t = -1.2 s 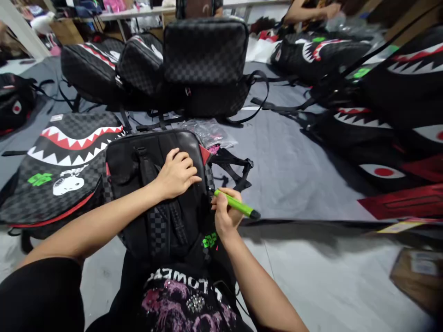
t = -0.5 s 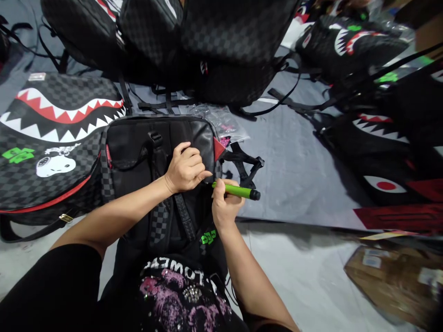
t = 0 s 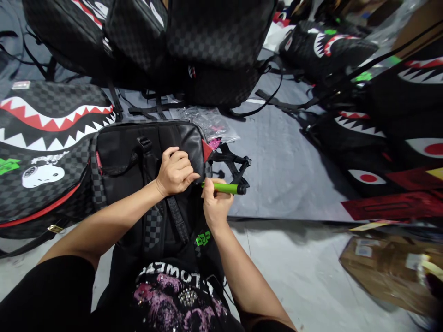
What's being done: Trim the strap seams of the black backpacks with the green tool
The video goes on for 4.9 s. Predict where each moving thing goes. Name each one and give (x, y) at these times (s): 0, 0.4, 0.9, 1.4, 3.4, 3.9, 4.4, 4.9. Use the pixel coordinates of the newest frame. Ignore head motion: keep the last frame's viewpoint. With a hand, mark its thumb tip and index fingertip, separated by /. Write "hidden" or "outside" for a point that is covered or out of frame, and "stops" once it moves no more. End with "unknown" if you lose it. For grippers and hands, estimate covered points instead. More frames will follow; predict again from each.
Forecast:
green pen-shaped tool: (224, 188) (224, 184) (225, 186) (220, 187) hidden hidden (209, 203) (231, 197)
black checkered shark backpack: (149, 189) (149, 187) (151, 187) (147, 185) hidden hidden (191, 235) (186, 233)

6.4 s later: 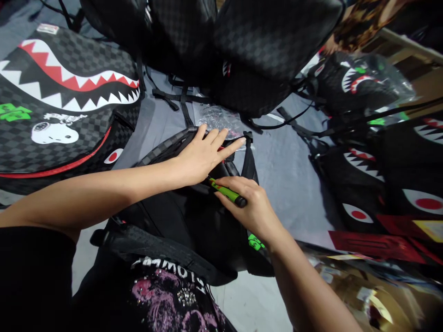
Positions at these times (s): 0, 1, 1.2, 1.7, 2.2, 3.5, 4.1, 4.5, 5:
green pen-shaped tool: (228, 193) (229, 193) (228, 192) (228, 192) (226, 191) (208, 191) (207, 192) (209, 189) (208, 185)
black checkered shark backpack: (187, 212) (187, 212) (188, 211) (186, 212) (185, 212) (193, 226) (198, 230) (200, 229) (192, 224)
left hand: (213, 166)/(244, 139) (216, 165)/(242, 139) (215, 164)/(241, 138) (215, 164)/(240, 139) (215, 162)/(238, 140) (181, 174)/(221, 129) (173, 160)/(215, 130) (176, 159)/(204, 120) (179, 164)/(207, 120)
right hand: (218, 192)/(214, 185) (217, 191)/(211, 184) (216, 191)/(211, 184) (215, 189)/(213, 183) (215, 186)/(212, 183) (201, 190)/(199, 182) (197, 190)/(196, 180) (196, 188)/(198, 178) (198, 183)/(195, 174)

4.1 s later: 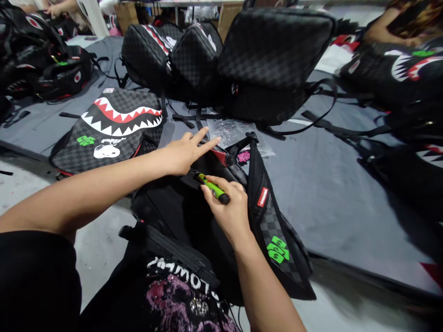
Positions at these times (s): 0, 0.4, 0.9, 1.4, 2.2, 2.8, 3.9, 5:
green pen-shaped tool: (213, 188) (216, 187) (214, 183) (217, 183) (213, 179) (211, 178) (214, 180) (210, 181)
black checkered shark backpack: (208, 226) (210, 225) (203, 220) (203, 218) (202, 213) stops
left hand: (185, 164)/(218, 137) (187, 163)/(209, 131) (191, 168)/(212, 130) (191, 165)/(212, 132) stops
right hand: (203, 186)/(203, 178) (203, 185)/(205, 177) (205, 181)/(203, 175) (206, 181)/(205, 175) (203, 178)/(200, 170) stops

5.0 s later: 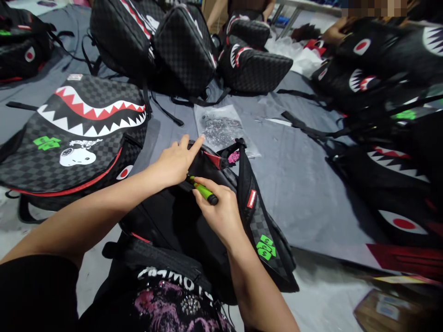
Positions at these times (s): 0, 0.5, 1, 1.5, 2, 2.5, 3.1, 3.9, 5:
green pen-shaped tool: (204, 192) (265, 190) (258, 162) (256, 152) (296, 187) (228, 197) (196, 198) (228, 199) (191, 164)
black checkered shark backpack: (197, 226) (190, 224) (195, 216) (198, 218) (201, 230) (196, 238) (193, 235) (197, 223) hidden
single pink and black tag: hidden hidden hidden hidden (269, 159) (208, 193) hidden hidden hidden
left hand: (182, 168)/(201, 137) (181, 170)/(200, 137) (179, 166)/(197, 136) (180, 166)/(197, 136) (179, 171)/(197, 138) (174, 178)/(193, 140) (170, 196)/(160, 158) (166, 185)/(153, 152) outside
right hand: (197, 189)/(191, 178) (246, 177)/(240, 171) (228, 158)/(232, 153) (246, 154)/(249, 153) (289, 173)/(275, 162) (221, 195)/(210, 188) (201, 193)/(194, 194) (244, 200)/(233, 198) (203, 151)/(182, 150)

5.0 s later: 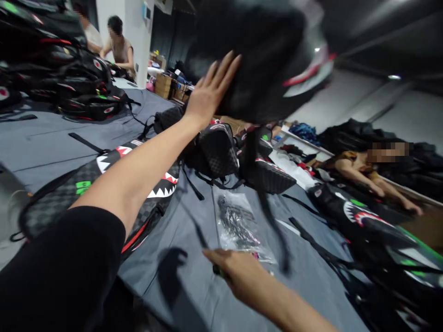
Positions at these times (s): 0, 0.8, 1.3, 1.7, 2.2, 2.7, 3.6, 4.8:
green pen-shaped tool: (217, 269) (261, 265) (272, 296) (304, 328) (227, 327) outside outside outside
black checkered shark backpack: (260, 55) (229, 143) stops
black checkered shark backpack: (104, 198) (112, 199) (126, 238) (182, 317) (204, 323) (202, 325) outside (199, 329)
clear plastic bag of small parts: (239, 224) (287, 256) (320, 294) stops
left hand: (216, 91)/(233, 70) (141, 242)/(143, 211) (156, 233)/(147, 224) unknown
right hand: (235, 261)/(209, 244) (257, 256)/(256, 250) (270, 293)/(263, 275) (292, 324)/(280, 304) outside/(238, 314) outside outside outside

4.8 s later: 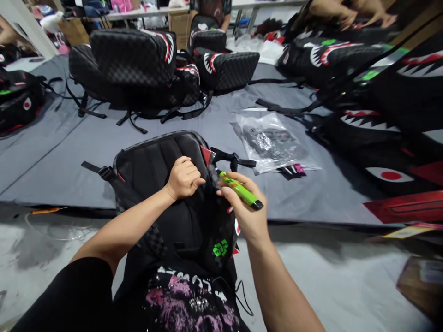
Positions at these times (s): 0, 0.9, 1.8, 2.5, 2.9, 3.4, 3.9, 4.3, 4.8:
green pen-shaped tool: (241, 191) (231, 184) (231, 185) (262, 244) (223, 230) (192, 219) (208, 209) (208, 206) (206, 183)
black checkered shark backpack: (170, 198) (169, 189) (170, 188) (151, 207) (196, 246) (189, 237) (192, 224) (193, 222) (188, 217)
left hand: (205, 180)/(195, 182) (204, 182)/(194, 183) (204, 181)/(195, 182) (181, 197)/(162, 207) (201, 193)/(189, 200) (174, 186)/(173, 148) (188, 176)/(195, 144) (186, 180)/(199, 143) (189, 174)/(198, 143)
right hand: (225, 185)/(228, 176) (211, 180)/(214, 185) (210, 180)/(214, 183) (224, 228)/(228, 215) unknown

